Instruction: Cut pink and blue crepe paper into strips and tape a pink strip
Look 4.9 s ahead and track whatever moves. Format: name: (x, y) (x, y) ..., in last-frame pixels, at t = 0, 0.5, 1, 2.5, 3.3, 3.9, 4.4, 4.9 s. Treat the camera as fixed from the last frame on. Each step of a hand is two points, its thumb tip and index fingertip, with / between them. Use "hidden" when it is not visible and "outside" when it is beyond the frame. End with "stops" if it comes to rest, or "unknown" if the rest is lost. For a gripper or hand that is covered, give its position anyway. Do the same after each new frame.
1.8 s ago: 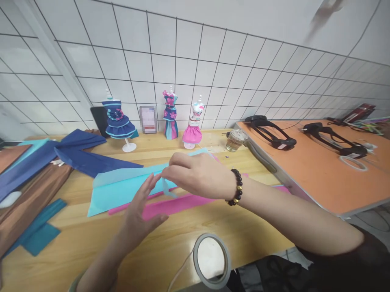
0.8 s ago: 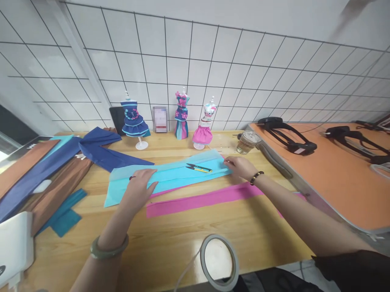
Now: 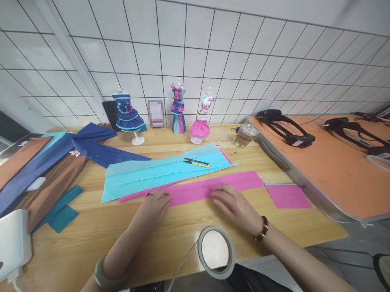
roll of white double-sided tape: (216, 252) (218, 239) (218, 233) (231, 222) stops
left hand: (168, 202)/(172, 201) (166, 208)/(171, 204) (197, 243)/(195, 233) (171, 201)/(176, 198) (167, 196)/(173, 184) (168, 197)/(175, 197) (173, 201)/(177, 206) (175, 201)/(179, 205)
right hand: (216, 203)/(210, 199) (207, 253)/(196, 237) (211, 235)/(203, 220) (219, 224)/(212, 215) (201, 207)/(195, 200) (204, 196)/(200, 194) (216, 189)/(210, 185) (257, 172)/(258, 170)

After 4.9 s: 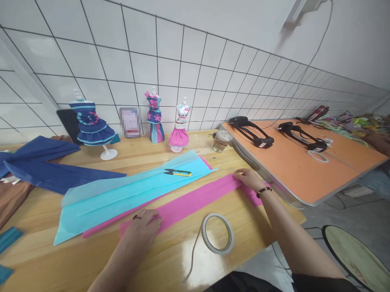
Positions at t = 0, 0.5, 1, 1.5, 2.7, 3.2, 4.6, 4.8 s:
long pink crepe paper strip: (186, 204) (188, 202) (190, 201) (193, 202) stops
roll of white double-sided tape: (218, 234) (218, 234) (218, 234) (216, 231) (203, 213) (202, 229) (207, 245) (208, 246)
left hand: (157, 222)/(162, 226) (156, 223)/(163, 224) (158, 222)/(164, 223) (161, 225)/(167, 222) (169, 244)/(165, 238) (169, 246)/(171, 249) (138, 224)/(143, 226) unknown
right hand: (235, 175)/(235, 173) (237, 171)/(239, 166) (237, 178)/(236, 174) (208, 244)/(212, 247) (196, 225)/(185, 217) (186, 255)/(188, 214) (178, 264)/(175, 257) (177, 262)/(174, 259)

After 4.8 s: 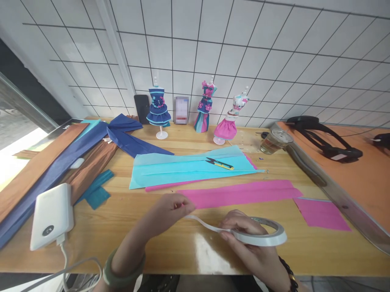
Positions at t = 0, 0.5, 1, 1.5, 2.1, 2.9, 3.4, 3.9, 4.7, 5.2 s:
roll of white double-sided tape: (258, 233) (269, 255) (285, 269) (285, 271) (290, 278) (242, 225) (230, 208) stops
right hand: (225, 233)/(224, 229) (228, 231)/(223, 226) (249, 255)/(232, 247) (250, 255)/(232, 247) (249, 272)/(232, 265) (218, 214)/(217, 219) (212, 202)/(213, 209) (209, 202)/(211, 207) stops

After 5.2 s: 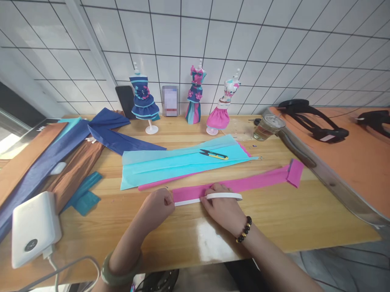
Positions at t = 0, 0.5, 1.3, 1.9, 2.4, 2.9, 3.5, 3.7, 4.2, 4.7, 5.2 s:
roll of white double-sided tape: (224, 196) (224, 196) (225, 195) (225, 195) (225, 196) (224, 196) (224, 197) (224, 197) (242, 204) (247, 202) (257, 201)
left hand: (169, 205)/(168, 208) (170, 205)/(168, 207) (169, 204)/(168, 208) (169, 203)/(166, 207) (169, 202)/(166, 206) (168, 202)/(166, 207) (196, 199)/(198, 204) (196, 198)/(198, 202) (197, 198)/(202, 191) (198, 198)/(202, 185) (198, 198)/(202, 184)
right hand: (205, 196)/(207, 199) (205, 197)/(207, 199) (205, 195)/(209, 199) (205, 194)/(209, 199) (206, 195)/(209, 198) (206, 195)/(209, 198) (206, 194)/(209, 199) (207, 194)/(209, 198) (215, 202)/(226, 195) (236, 196)/(222, 186) (237, 200)/(239, 190)

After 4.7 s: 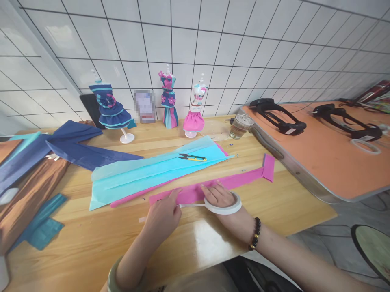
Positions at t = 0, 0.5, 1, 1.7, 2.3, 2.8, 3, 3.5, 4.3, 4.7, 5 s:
roll of white double-sided tape: (223, 204) (229, 202) (232, 205) (230, 206) (228, 203) (227, 197) (225, 194) (223, 190) stops
left hand: (176, 207)/(181, 191) (177, 207)/(181, 191) (175, 207)/(181, 192) (182, 199)/(186, 188) (196, 184)/(196, 190) (199, 184)/(197, 187) (204, 188)/(202, 181) (205, 189)/(202, 178) stops
right hand: (212, 199)/(199, 190) (210, 204)/(213, 193) (210, 203)/(211, 197) (212, 203)/(208, 197) (212, 200)/(207, 193) (210, 195)/(205, 188) (209, 191)/(204, 187) (211, 192)/(204, 186) (210, 191)/(203, 183) (210, 192)/(203, 186) (211, 191)/(206, 184)

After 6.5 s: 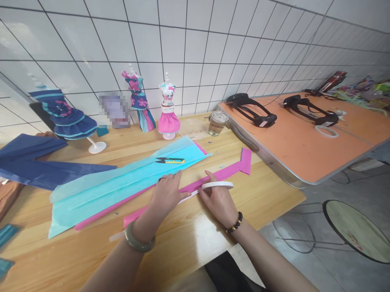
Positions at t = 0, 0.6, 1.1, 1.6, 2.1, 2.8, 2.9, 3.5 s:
long pink crepe paper strip: (190, 187) (192, 186) (195, 184) (195, 186) (190, 192) (190, 194) (186, 196) (178, 203)
roll of white double-sided tape: (218, 186) (220, 185) (223, 183) (222, 183) (224, 185) (223, 186) (222, 188) (209, 199)
left hand: (189, 193)/(181, 172) (195, 190)/(184, 167) (198, 188)/(189, 166) (190, 191)/(185, 169) (136, 218)/(134, 219) (133, 231)/(128, 201) (127, 233)/(124, 202) (100, 220)/(98, 203)
right hand: (203, 188)/(201, 183) (206, 187)/(206, 170) (209, 184)/(207, 171) (208, 184)/(206, 172) (207, 187)/(207, 179) (206, 188)/(206, 178) (205, 190)/(204, 178) (195, 201)/(190, 188)

